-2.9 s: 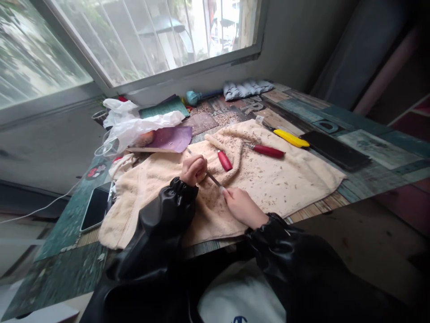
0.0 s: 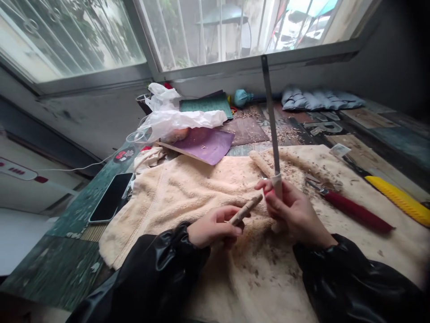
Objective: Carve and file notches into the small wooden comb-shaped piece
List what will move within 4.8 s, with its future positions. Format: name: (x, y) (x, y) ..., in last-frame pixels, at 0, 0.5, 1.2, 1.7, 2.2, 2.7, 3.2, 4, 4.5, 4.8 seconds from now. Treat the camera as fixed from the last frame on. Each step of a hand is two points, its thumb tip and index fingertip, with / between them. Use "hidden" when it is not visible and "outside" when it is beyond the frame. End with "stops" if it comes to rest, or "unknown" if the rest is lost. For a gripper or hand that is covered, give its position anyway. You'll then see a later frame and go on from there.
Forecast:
hacksaw blade with white wrapped handle: (273, 130) (250, 170) (202, 216) (197, 219) (194, 220) (192, 222) (189, 224) (197, 214) (201, 210) (203, 206)
small notched wooden comb piece: (246, 210) (227, 202) (225, 193) (225, 195) (226, 195) (227, 197) (227, 198) (225, 197) stops
left hand: (242, 234)/(249, 218) (226, 209)/(243, 200) (232, 225)/(218, 181) (234, 227)/(220, 182) (236, 229)/(222, 182) (234, 226)/(224, 184) (235, 228)/(227, 189) (234, 224)/(226, 186) (234, 222)/(231, 189) (234, 215)/(230, 194)
right hand: (266, 196)/(266, 192) (273, 200)/(269, 196) (261, 224)/(260, 215) (261, 226)/(259, 217) (261, 226)/(257, 221) (260, 227)/(257, 223) (260, 228)/(257, 223) (260, 228)/(256, 222) (257, 225)/(253, 221) (255, 227)/(252, 224)

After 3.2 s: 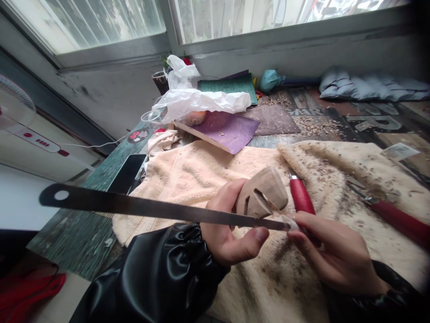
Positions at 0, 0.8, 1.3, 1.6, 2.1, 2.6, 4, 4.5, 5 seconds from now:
hacksaw blade with white wrapped handle: (205, 215) (215, 206) (219, 202) (222, 198) (227, 195) (229, 194) (228, 192) (228, 188) (229, 183)
small notched wooden comb piece: (261, 195) (257, 193) (251, 192) (249, 190) (255, 196) (244, 186) (242, 187) (235, 184) (234, 183)
left hand: (272, 233)/(260, 183) (269, 228)/(259, 179) (267, 224)/(262, 183) (265, 215)/(257, 189) (279, 232)/(278, 214) (256, 211)/(252, 186) (245, 207)/(237, 206) (234, 204)/(234, 201) (234, 200)/(230, 200)
right hand: (293, 233)/(289, 227) (293, 234)/(288, 226) (290, 230)/(284, 224) (285, 230)/(281, 227) (290, 228)/(284, 227) (284, 228)/(281, 230) (279, 228)/(285, 235) (277, 222)/(289, 235) (272, 220)/(282, 231)

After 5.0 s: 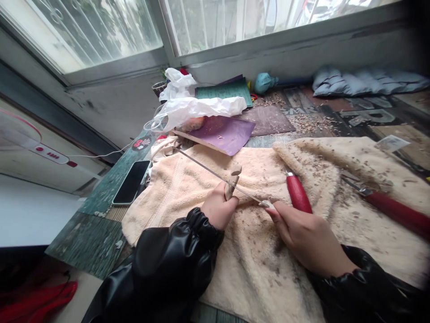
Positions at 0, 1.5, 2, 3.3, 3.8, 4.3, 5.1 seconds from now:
hacksaw blade with white wrapped handle: (228, 183) (227, 198) (223, 209) (220, 211) (223, 212) (226, 187) (226, 175)
small notched wooden comb piece: (232, 182) (239, 184) (246, 190) (241, 193) (241, 193) (224, 174) (214, 176)
left hand: (233, 198)/(230, 198) (249, 208)/(242, 181) (257, 220)/(246, 184) (250, 223)/(241, 186) (250, 222)/(241, 186) (228, 186)/(231, 178) (216, 169)/(223, 173)
right hand: (269, 215)/(280, 225) (281, 219)/(279, 218) (286, 207)/(285, 217) (295, 204)/(290, 213) (398, 166)/(378, 176) (323, 204)/(314, 210) (334, 194)/(325, 182)

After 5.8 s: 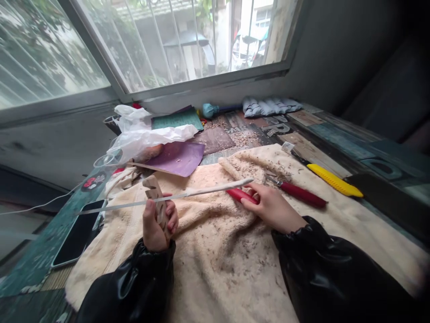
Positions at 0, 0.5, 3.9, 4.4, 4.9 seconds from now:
hacksaw blade with white wrapped handle: (165, 198) (165, 200) (172, 200) stops
small notched wooden comb piece: (157, 201) (156, 200) (167, 193) stops
short red-handled carving knife: (241, 195) (308, 177) (321, 181) stops
left hand: (149, 199)/(169, 198) (153, 200)/(170, 196) (165, 199)/(180, 198) (168, 199)/(180, 198) (171, 199)/(180, 198)
right hand: (244, 199)/(243, 194) (312, 172)/(315, 171) unknown

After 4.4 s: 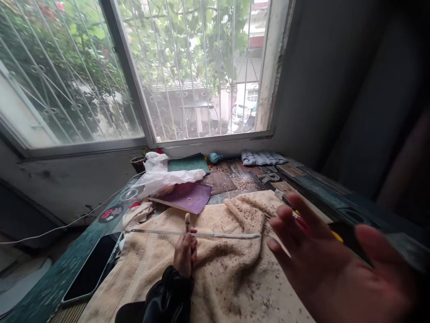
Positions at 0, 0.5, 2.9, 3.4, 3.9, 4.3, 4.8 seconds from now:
hacksaw blade with white wrapped handle: (191, 234) (191, 234) hidden hidden (203, 235) (218, 230) (227, 221)
small notched wooden comb piece: (187, 226) (188, 226) hidden hidden (207, 233) (206, 230) (221, 225)
right hand: (350, 238)/(296, 213) (294, 218)/(281, 190) unknown

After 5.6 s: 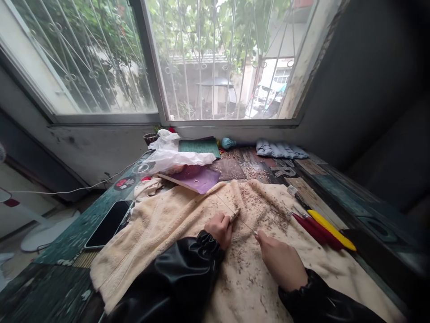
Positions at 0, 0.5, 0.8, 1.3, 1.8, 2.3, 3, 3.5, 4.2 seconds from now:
hacksaw blade with white wrapped handle: (239, 219) (241, 221) (243, 225) (240, 223) (229, 226) (230, 231) (233, 239) (235, 241) (227, 219)
small notched wooden comb piece: (234, 216) (234, 217) (232, 220) (220, 229) (218, 230) (221, 232) (225, 240) (226, 243) (231, 253)
left hand: (230, 224)/(231, 224) (231, 223)/(232, 225) (230, 227)/(231, 222) (228, 226)/(233, 226) (221, 210)/(223, 226) (231, 206)/(224, 221) (229, 216)/(223, 231) (231, 220)/(224, 235) (235, 227)/(226, 243)
right hand: (260, 238)/(260, 243) (261, 241)/(262, 247) (261, 244)/(263, 252) (261, 247)/(262, 260) (245, 249)/(244, 259) (238, 243)/(240, 255) (243, 257)/(244, 278) (244, 259)/(245, 279) (240, 251)/(238, 268)

